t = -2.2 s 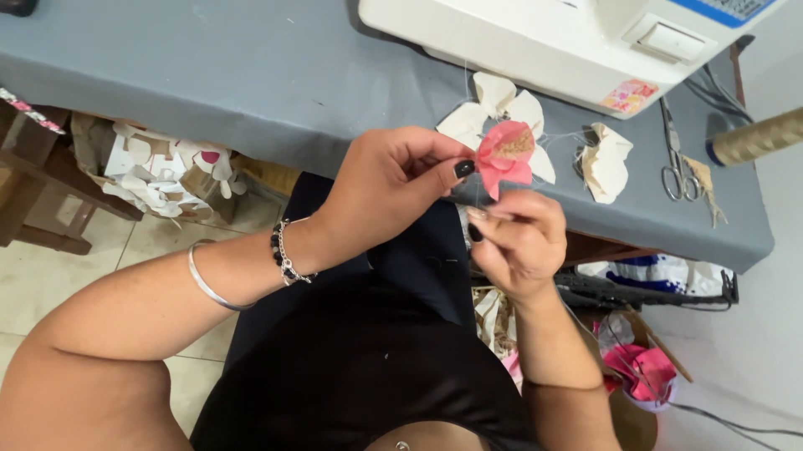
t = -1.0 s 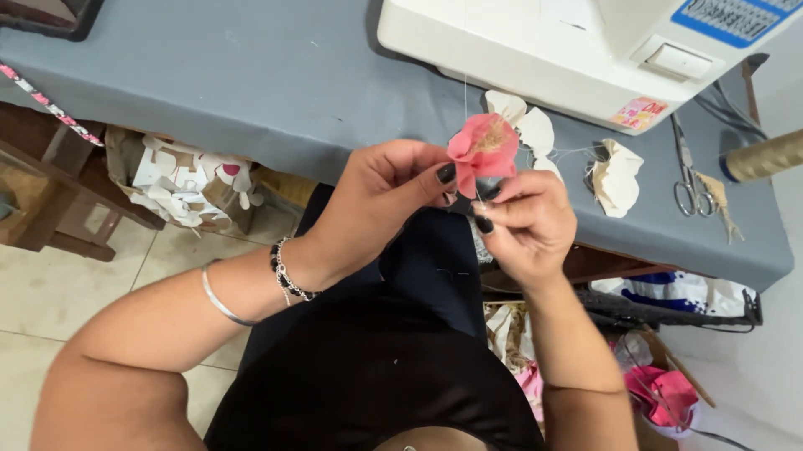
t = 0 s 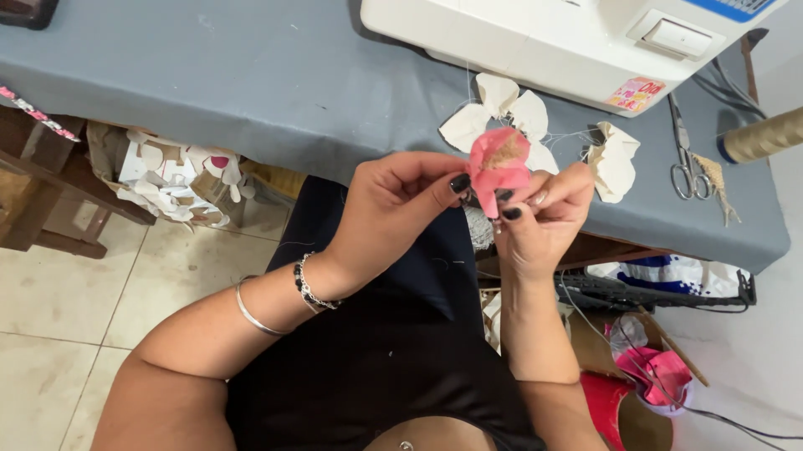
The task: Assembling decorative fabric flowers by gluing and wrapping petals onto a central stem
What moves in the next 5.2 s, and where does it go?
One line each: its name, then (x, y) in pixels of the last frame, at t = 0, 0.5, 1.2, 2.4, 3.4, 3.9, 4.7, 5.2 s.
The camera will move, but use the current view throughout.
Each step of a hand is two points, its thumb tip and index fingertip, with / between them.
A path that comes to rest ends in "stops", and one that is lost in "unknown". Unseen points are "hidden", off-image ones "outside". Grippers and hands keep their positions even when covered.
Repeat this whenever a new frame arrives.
pink fabric flower on a wooden stick: (498, 168) (512, 178) (518, 185) (469, 129) (472, 149) (481, 195) (452, 140) (392, 125)
white sewing thread: (494, 218) (493, 205) (488, 204) (466, 205) (447, 186) (455, 160) (434, 184) (424, 72)
left hand: (461, 185)/(470, 166) (468, 184)/(480, 173) (474, 194)/(493, 174) (438, 160)/(444, 144) (432, 166)/(442, 154) (447, 181)/(451, 184) (421, 167)/(428, 154) (383, 156)/(387, 164)
right hand: (513, 208)/(547, 202) (490, 187)/(499, 206) (517, 229)/(496, 210) (508, 250)/(492, 274) (458, 200)/(459, 201) (468, 154)/(467, 150) (442, 198)/(444, 196) (441, 153)/(436, 120)

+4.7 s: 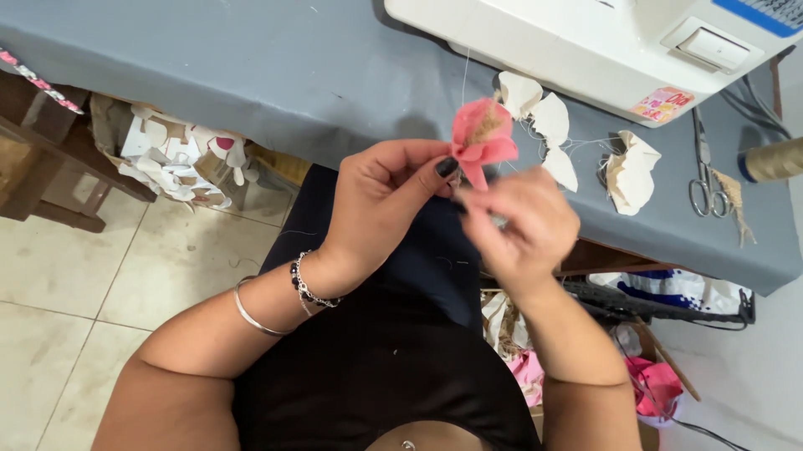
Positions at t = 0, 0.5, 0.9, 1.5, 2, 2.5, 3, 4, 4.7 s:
pink fabric flower on a wooden stick: (481, 138) (422, 118) (466, 178) (448, 109) (460, 108) (466, 170) (450, 83) (440, 80) (446, 146)
white sewing thread: (459, 183) (458, 64) (456, 125) (431, 133) (446, 152) (446, 124) (452, 143) (435, 133) (493, 131)
left hand: (447, 164)/(454, 151) (410, 150)/(413, 159) (427, 173)/(438, 172) (412, 121)/(422, 132) (426, 135)/(436, 136) (432, 163)/(427, 180) (420, 109)/(423, 113) (416, 105)/(420, 114) (433, 166)/(456, 150)
right hand: (465, 198)/(468, 196) (467, 151)/(467, 116) (472, 98)/(463, 102) (457, 127)/(455, 140) (488, 142)/(499, 158) (457, 87)/(472, 79) (469, 156)/(481, 161) (456, 136)/(464, 142) (468, 125)/(476, 143)

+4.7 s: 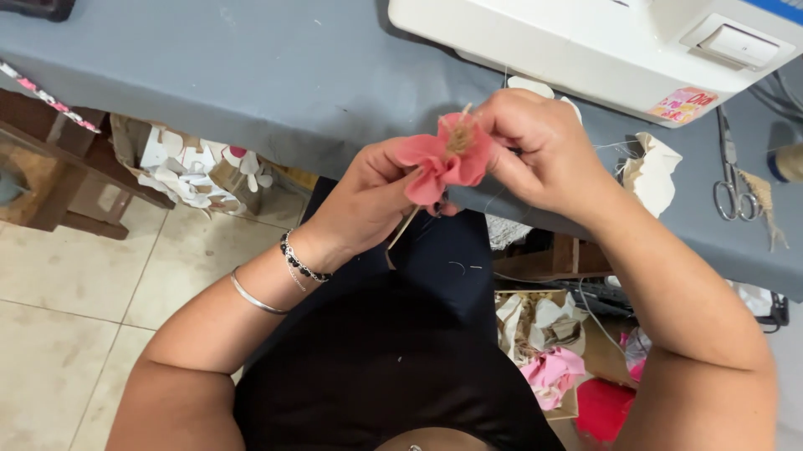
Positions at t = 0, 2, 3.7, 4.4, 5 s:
pink fabric flower on a wooden stick: (445, 158) (402, 256) (398, 125) (468, 182) (450, 241)
metal scissors: (730, 169) (715, 239) (666, 154) stops
white sewing thread: (494, 140) (422, 145) hidden hidden hidden
left hand: (432, 179)/(456, 161) (381, 228)/(391, 231) (391, 158)/(400, 155) (449, 200)/(452, 187) (428, 237)/(442, 216)
right hand: (469, 134)/(478, 152) (704, 325)/(639, 268) (776, 172)/(773, 148) (450, 202)/(458, 203) (455, 255)/(436, 218)

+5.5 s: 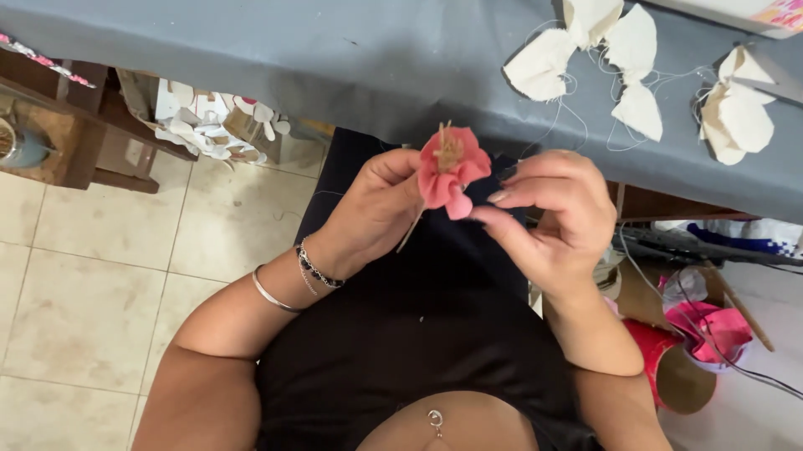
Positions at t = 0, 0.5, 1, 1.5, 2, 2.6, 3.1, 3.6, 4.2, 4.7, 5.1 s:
pink fabric flower on a wooden stick: (450, 169) (462, 167) (462, 156) (474, 159) (470, 168) (456, 201) (453, 222) (463, 222) (447, 213) (427, 199) (428, 196)
left hand: (433, 177)/(446, 172) (442, 177)/(456, 174) (439, 167)/(457, 168) (453, 178)/(470, 180) (443, 183)/(462, 183) (432, 194)/(452, 190) (425, 207)/(438, 206) (437, 212)/(442, 202) (418, 210)/(430, 199) (382, 207)/(392, 195) (371, 211)/(383, 197)
right hand: (471, 215)/(496, 197) (483, 181)/(483, 176) (484, 201)/(491, 193) (476, 169)/(492, 163) (463, 191)/(485, 190) (476, 212)/(493, 201) (448, 225)/(455, 193) (420, 232)/(479, 151) (424, 251)/(474, 141) (416, 224)/(426, 195) (415, 217)/(423, 201)

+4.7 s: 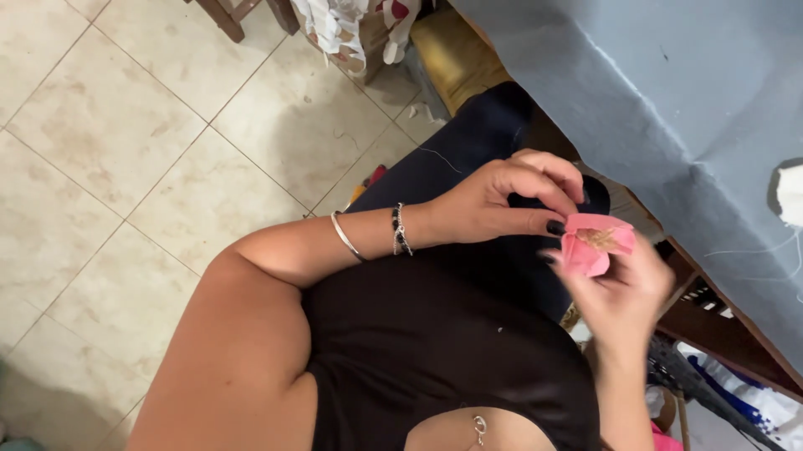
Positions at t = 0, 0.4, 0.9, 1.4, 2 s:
pink fabric flower on a wooden stick: (593, 242) (584, 235) (579, 233) (700, 281) (669, 287)
left hand: (561, 229)/(575, 222) (543, 224)/(561, 217) (556, 156)/(588, 167) (549, 227)/(578, 181) (620, 282)/(664, 265)
right hand: (546, 250)/(576, 230) (534, 236)/(553, 228) (525, 222)/(524, 219) (617, 253)/(608, 237) (736, 373)/(738, 363)

